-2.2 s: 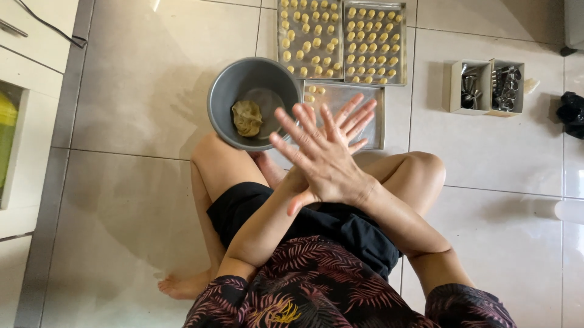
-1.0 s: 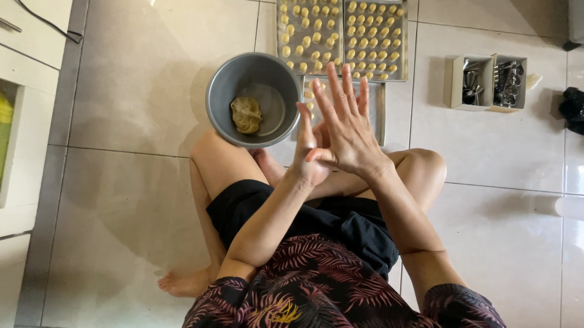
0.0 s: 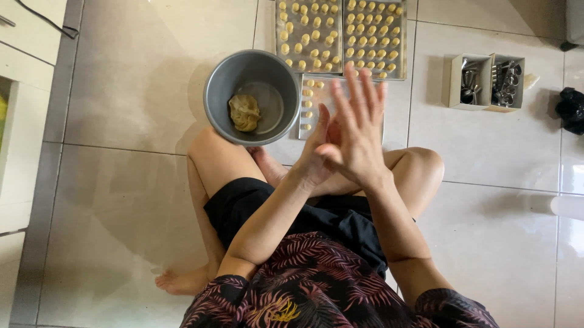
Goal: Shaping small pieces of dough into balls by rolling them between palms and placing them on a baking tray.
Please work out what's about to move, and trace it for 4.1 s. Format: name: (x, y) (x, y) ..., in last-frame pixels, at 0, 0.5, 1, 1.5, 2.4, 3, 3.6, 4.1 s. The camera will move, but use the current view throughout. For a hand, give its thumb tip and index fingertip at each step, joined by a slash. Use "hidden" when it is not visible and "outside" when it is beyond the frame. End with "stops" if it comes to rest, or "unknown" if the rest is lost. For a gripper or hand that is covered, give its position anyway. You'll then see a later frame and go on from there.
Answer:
small yellow dough ball: (316, 146) (315, 146) (314, 146) (338, 104) (319, 96) (319, 96) hidden hidden
left hand: (318, 115)/(353, 110) (284, 106)/(331, 87) (283, 97)/(336, 81) (238, 108)/(271, 87) (248, 126)/(249, 103) (252, 105)/(254, 106) (287, 85)/(320, 82) (297, 166)/(338, 80)
right hand: (313, 155)/(332, 80) (292, 187)/(286, 112) (317, 149)/(316, 125) (334, 103)/(340, 95) (259, 112)/(258, 112) (257, 111)/(256, 108) (301, 136)/(294, 125) (295, 170)/(293, 71)

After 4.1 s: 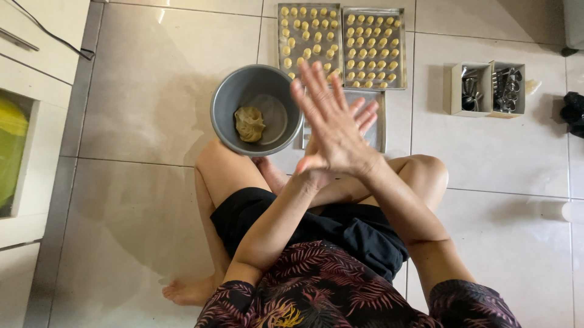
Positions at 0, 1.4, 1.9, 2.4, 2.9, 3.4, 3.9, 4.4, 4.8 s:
small yellow dough ball: hidden hidden hidden hidden (316, 132) (318, 135) (320, 137) (326, 115) (319, 111)
left hand: (297, 171)/(335, 87) (292, 94)/(330, 73) (278, 93)/(331, 77) (284, 95)/(334, 79) (288, 91)/(339, 76) (294, 133)/(336, 77) (286, 90)/(341, 71) (225, 109)/(257, 86) (220, 112)/(251, 90)
right hand: (295, 175)/(290, 80) (303, 180)/(295, 103) (305, 175)/(296, 101) (301, 184)/(288, 107) (370, 120)/(346, 76) (308, 172)/(292, 99) (314, 147)/(316, 126) (323, 117)/(328, 108) (317, 114)/(319, 108)

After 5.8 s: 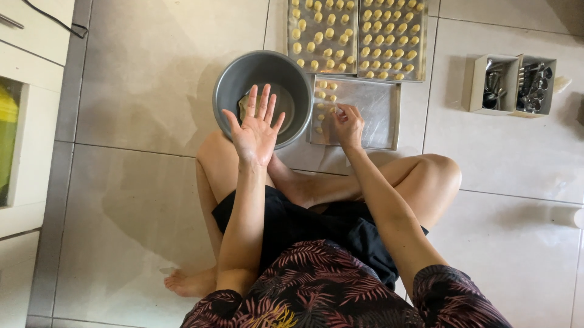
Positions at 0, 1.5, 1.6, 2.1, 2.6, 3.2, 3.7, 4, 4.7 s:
small yellow dough ball: (335, 110) hidden hidden (267, 112) (287, 121) (330, 139) (340, 142) (342, 152) (351, 167)
left hand: (220, 109)/(253, 85) (259, 113)/(257, 107) (260, 115)/(263, 108) (264, 116)/(266, 113) (305, 115)/(309, 102) (330, 144)/(314, 101) (340, 143)/(344, 130) (339, 146)/(348, 142) (321, 141)/(359, 146)
right hand: (333, 114)/(337, 105) (274, 114)/(275, 110) (275, 116)/(274, 117) (266, 110)/(268, 108) (306, 123)/(300, 120) (333, 139)/(334, 133) (341, 160)/(330, 156) (344, 159)/(347, 134) (336, 172)/(350, 162)

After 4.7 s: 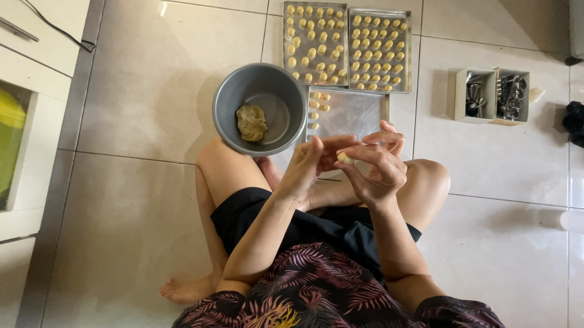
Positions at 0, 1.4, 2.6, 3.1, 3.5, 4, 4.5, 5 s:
small yellow dough ball: (344, 158) hidden (317, 150) (325, 144) (324, 143) (323, 141) (328, 132) (331, 116)
left hand: (315, 136)/(351, 141) (284, 106)/(336, 90) (286, 101)/(341, 82) (303, 103)/(349, 87) (300, 105)/(350, 87) (294, 99)/(347, 82) (293, 100)/(338, 88) (217, 114)/(245, 95)
right hand: (331, 163)/(344, 153) (305, 192)/(301, 107) (341, 154)/(337, 122) (326, 156)/(329, 120) (302, 179)/(316, 111) (321, 153)/(324, 136) (325, 139)/(332, 124) (327, 119)/(331, 111)

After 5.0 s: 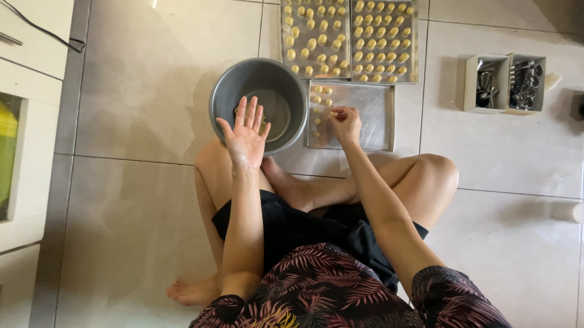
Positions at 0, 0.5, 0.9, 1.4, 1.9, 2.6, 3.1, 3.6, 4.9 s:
small yellow dough ball: hidden hidden hidden hidden hidden hidden (259, 112) hidden (310, 122)
left hand: (213, 118)/(242, 97) (212, 117)/(240, 96) (210, 118)/(237, 96) (208, 119)/(236, 97) (247, 112)/(242, 93) (248, 119)/(252, 118) (243, 119)/(247, 120) (250, 125)/(256, 109) (258, 120)/(258, 103)
right hand: (328, 118)/(332, 110) (324, 113)/(326, 110) (328, 101)/(334, 96) (325, 98)/(328, 94) (329, 93)/(330, 82) (261, 116)/(257, 116) (259, 118)/(257, 119) (267, 120)/(266, 120) (315, 120)/(317, 113)

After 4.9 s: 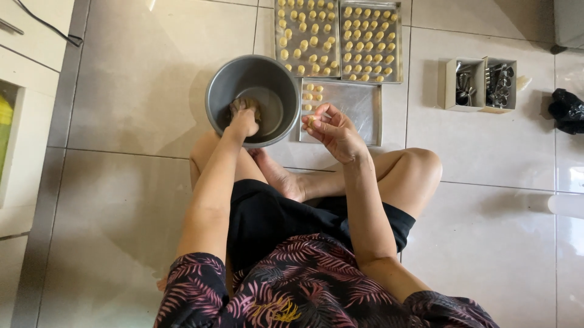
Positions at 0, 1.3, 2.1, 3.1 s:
small yellow dough ball: (310, 122) (354, 149) (365, 128) (346, 127)
left hand: (256, 122)/(256, 106) (349, 151)/(348, 145) (366, 132)/(362, 109) (353, 134)/(351, 116)
right hand: (315, 120)/(317, 114) (354, 154)/(355, 142) (366, 132)/(373, 125) (347, 135)/(354, 133)

